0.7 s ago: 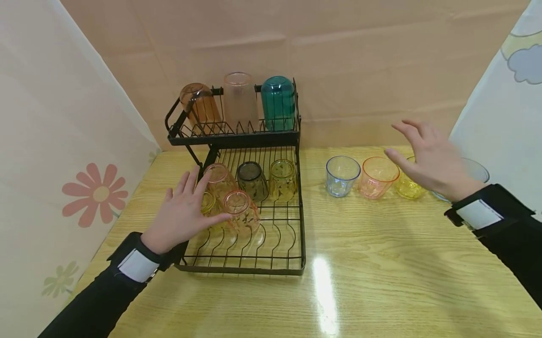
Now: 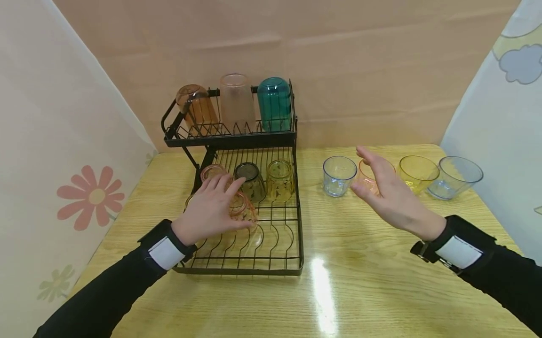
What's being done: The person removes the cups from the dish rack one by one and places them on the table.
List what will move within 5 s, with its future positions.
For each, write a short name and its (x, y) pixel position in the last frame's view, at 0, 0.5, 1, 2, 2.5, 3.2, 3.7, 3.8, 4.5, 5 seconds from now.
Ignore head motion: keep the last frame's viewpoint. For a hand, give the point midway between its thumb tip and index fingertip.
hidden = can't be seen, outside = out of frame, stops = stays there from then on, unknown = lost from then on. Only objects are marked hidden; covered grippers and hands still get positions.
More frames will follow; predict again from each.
pink translucent cup: (240, 211) (240, 211) (243, 211) (244, 194) (248, 188) (259, 190) (267, 193) (271, 194) (322, 195) (341, 201)
left hand: (252, 203) (257, 211) (255, 215) (251, 201) (251, 188) (262, 190) (270, 193) (271, 196) (264, 228) (255, 226)
right hand: (362, 167) (352, 177) (337, 185) (315, 174) (298, 170) (282, 170) (286, 175) (288, 176) (329, 177) (335, 198)

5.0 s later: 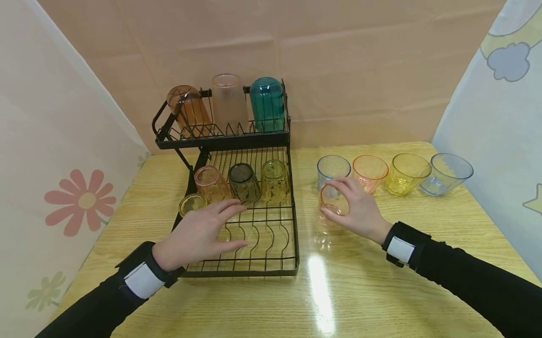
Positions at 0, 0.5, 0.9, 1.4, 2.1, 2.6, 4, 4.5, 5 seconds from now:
left hand: (250, 228) (237, 225) (232, 221) (216, 204) (206, 188) (206, 198) (208, 207) (193, 195) (194, 187)
right hand: (330, 198) (329, 201) (330, 201) (345, 190) (354, 176) (340, 178) (277, 202) (264, 202) (255, 192)

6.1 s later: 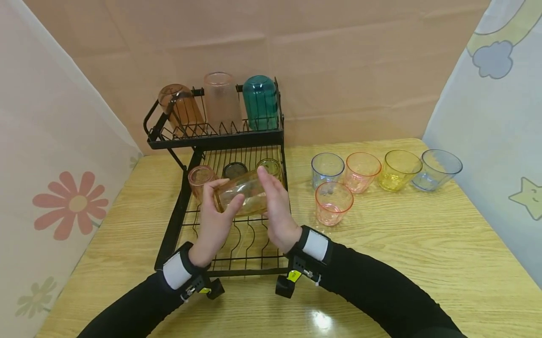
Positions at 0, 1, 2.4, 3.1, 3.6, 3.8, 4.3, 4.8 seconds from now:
yellow translucent cup: (243, 194) (292, 192) (376, 191) (369, 203) (375, 204) stops
left hand: (237, 188) (247, 213) (260, 187) (274, 178) (284, 168) (286, 166) (286, 170) (287, 174)
right hand: (263, 172) (306, 167) (375, 182) (367, 192) (380, 180) (381, 178) (372, 177) (352, 186)

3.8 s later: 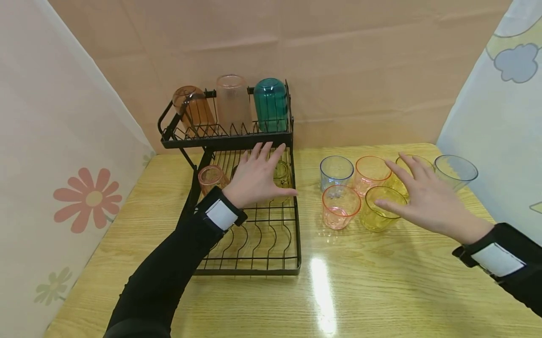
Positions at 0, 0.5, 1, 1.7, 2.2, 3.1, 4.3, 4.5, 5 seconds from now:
yellow translucent cup: (280, 177) (280, 177) (280, 177) (281, 180) (277, 175) (267, 188) (274, 194) (284, 197) (330, 208)
left hand: (295, 168) (294, 171) (295, 176) (293, 174) (290, 169) (261, 182) (274, 193) (277, 199) (284, 224)
right hand: (390, 183) (381, 182) (360, 190) (326, 194) (314, 195) (302, 175) (290, 174) (300, 175) (343, 178)

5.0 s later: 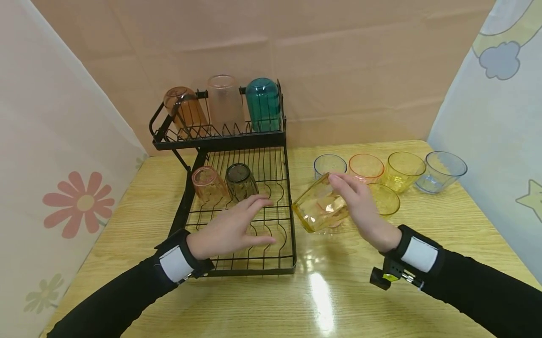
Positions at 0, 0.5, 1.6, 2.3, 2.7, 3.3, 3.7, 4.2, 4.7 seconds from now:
yellow translucent cup: (322, 204) (386, 187) (421, 193) (416, 202) stops
left hand: (279, 222) (285, 225) (288, 195) (273, 184) (260, 176) (252, 160) (254, 162) (257, 166) (256, 173)
right hand: (336, 176) (401, 163) (427, 180) (418, 189) (421, 186) (408, 161) (376, 171) (341, 181) (313, 193)

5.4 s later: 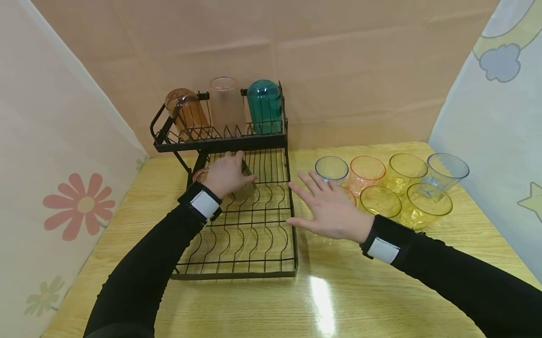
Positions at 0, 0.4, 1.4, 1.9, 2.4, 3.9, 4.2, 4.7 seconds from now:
dark smoky gray cup: (242, 181) (241, 175) (253, 190) (258, 191) (261, 191) (397, 169) (440, 166) (475, 176)
left hand: (252, 167) (247, 158) (247, 175) (251, 175) (255, 173) (251, 202) (243, 201) (236, 197)

